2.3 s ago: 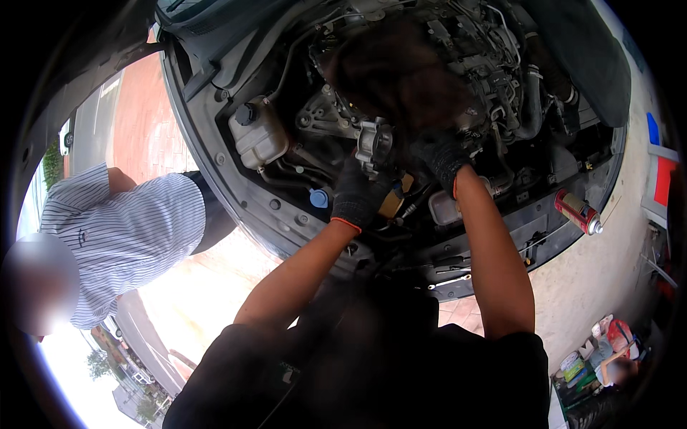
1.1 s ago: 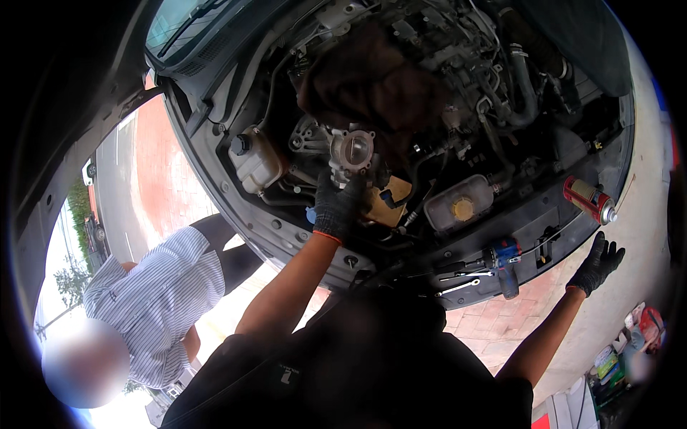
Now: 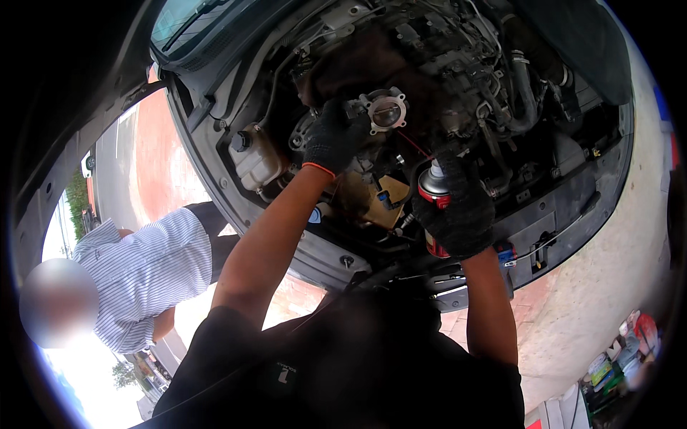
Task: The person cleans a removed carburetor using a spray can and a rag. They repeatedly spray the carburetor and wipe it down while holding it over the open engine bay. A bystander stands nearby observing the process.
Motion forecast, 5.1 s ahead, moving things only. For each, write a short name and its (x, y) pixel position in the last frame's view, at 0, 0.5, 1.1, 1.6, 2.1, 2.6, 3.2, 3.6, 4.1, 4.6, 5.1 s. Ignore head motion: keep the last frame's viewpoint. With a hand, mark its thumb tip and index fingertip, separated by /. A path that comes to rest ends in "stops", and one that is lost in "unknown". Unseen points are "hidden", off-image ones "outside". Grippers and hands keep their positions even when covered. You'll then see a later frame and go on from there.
silver metal carburetor (throttle body): (382, 112) (388, 112) (381, 110) (374, 109) (378, 115) (360, 131) (358, 136) (361, 138) (359, 135) (365, 135) (365, 136)
red spray can: (436, 207) (425, 192) (427, 190) (415, 165) (555, 203) (548, 225) stops
left hand: (364, 119)/(346, 106) (372, 122)/(350, 102) (364, 113)/(348, 103) (355, 111)/(350, 109) (360, 128)/(347, 115) (347, 143)/(342, 133) (346, 147)/(350, 146) (355, 156)/(348, 151) (366, 155)/(342, 145) stops
right hand: (425, 199)/(446, 155) (406, 168)/(416, 127) (413, 168)/(433, 127) (392, 154)/(412, 115) (554, 201)/(594, 198) (546, 234)/(582, 225) (574, 277)/(593, 275) (405, 149)/(418, 133) (376, 166)/(376, 145) (392, 154)/(389, 138) (399, 145)/(399, 134)

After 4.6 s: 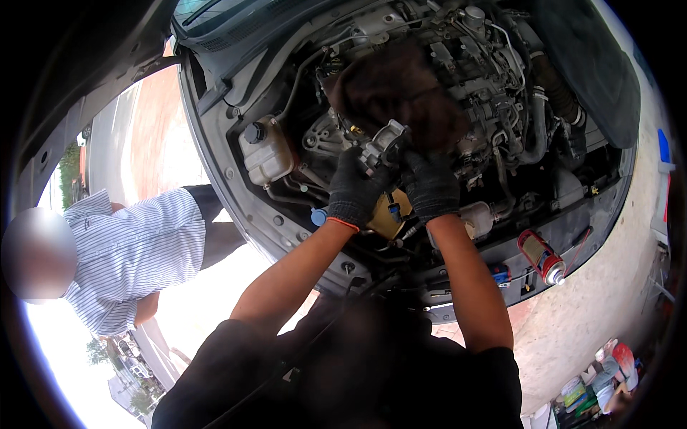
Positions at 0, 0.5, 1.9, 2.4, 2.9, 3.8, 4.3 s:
silver metal carburetor (throttle body): (383, 146) (384, 148) (399, 185) (430, 204) (426, 203) (414, 190) (414, 190)
left hand: (384, 171)/(362, 153) (383, 169)/(359, 156) (396, 207)/(381, 180) (404, 227)/(398, 196) (406, 203)/(405, 196) (394, 184)/(389, 182) (393, 179)/(387, 181)
right hand: (408, 169)/(407, 153) (417, 161)/(418, 151) (427, 198)/(423, 189) (453, 197)/(429, 189) (451, 184)/(453, 177) (435, 170)/(441, 159) (418, 174)/(422, 156)

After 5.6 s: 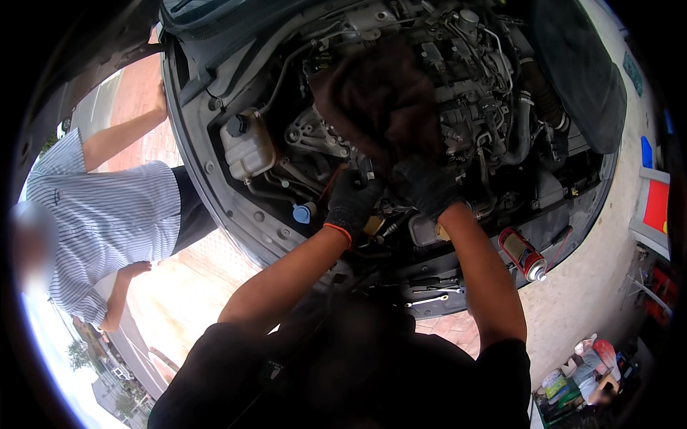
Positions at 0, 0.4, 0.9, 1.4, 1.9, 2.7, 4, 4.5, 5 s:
silver metal carburetor (throttle body): (386, 182) (391, 192) (390, 191) (385, 196) (380, 192) (407, 193) (391, 189) (398, 188) (404, 168)
dark brown rag: (381, 105) (384, 113) (400, 40) (406, 57) (406, 57) (406, 57) hidden hidden hidden
left hand: (379, 181)/(371, 179) (375, 186)/(369, 178) (372, 185)/(390, 187) (386, 198)/(404, 200) (387, 238)/(395, 226) (346, 243)/(350, 233) (395, 236)/(394, 210) (393, 233)/(399, 213) (346, 250)/(346, 234)
right hand: (400, 185)/(399, 171) (415, 183)/(420, 163) (452, 27)/(447, 26) (412, 203)/(407, 190) (407, 194)/(400, 181) (429, 175)/(425, 167) (397, 172)/(420, 158) (413, 169)/(420, 160) (435, 166)/(425, 162)

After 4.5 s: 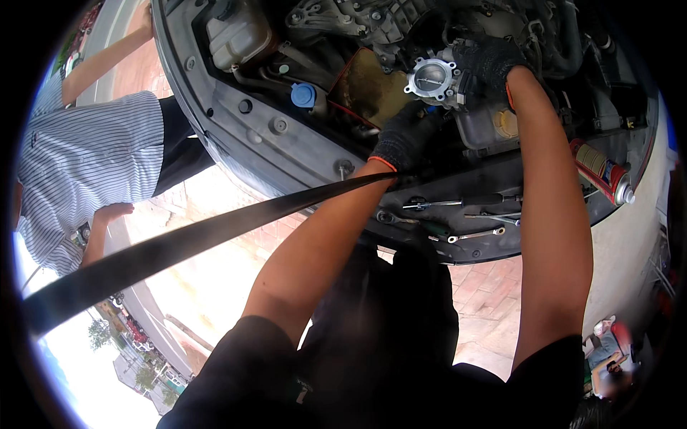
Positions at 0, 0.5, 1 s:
silver metal carburetor (throttle body): (435, 79) (443, 47) (401, 2)
left hand: (432, 136)/(439, 108) (368, 150)/(368, 124) (371, 142)/(368, 125)
right hand: (454, 51)/(461, 48) (484, 41)/(469, 41) (422, 5)/(420, 9)

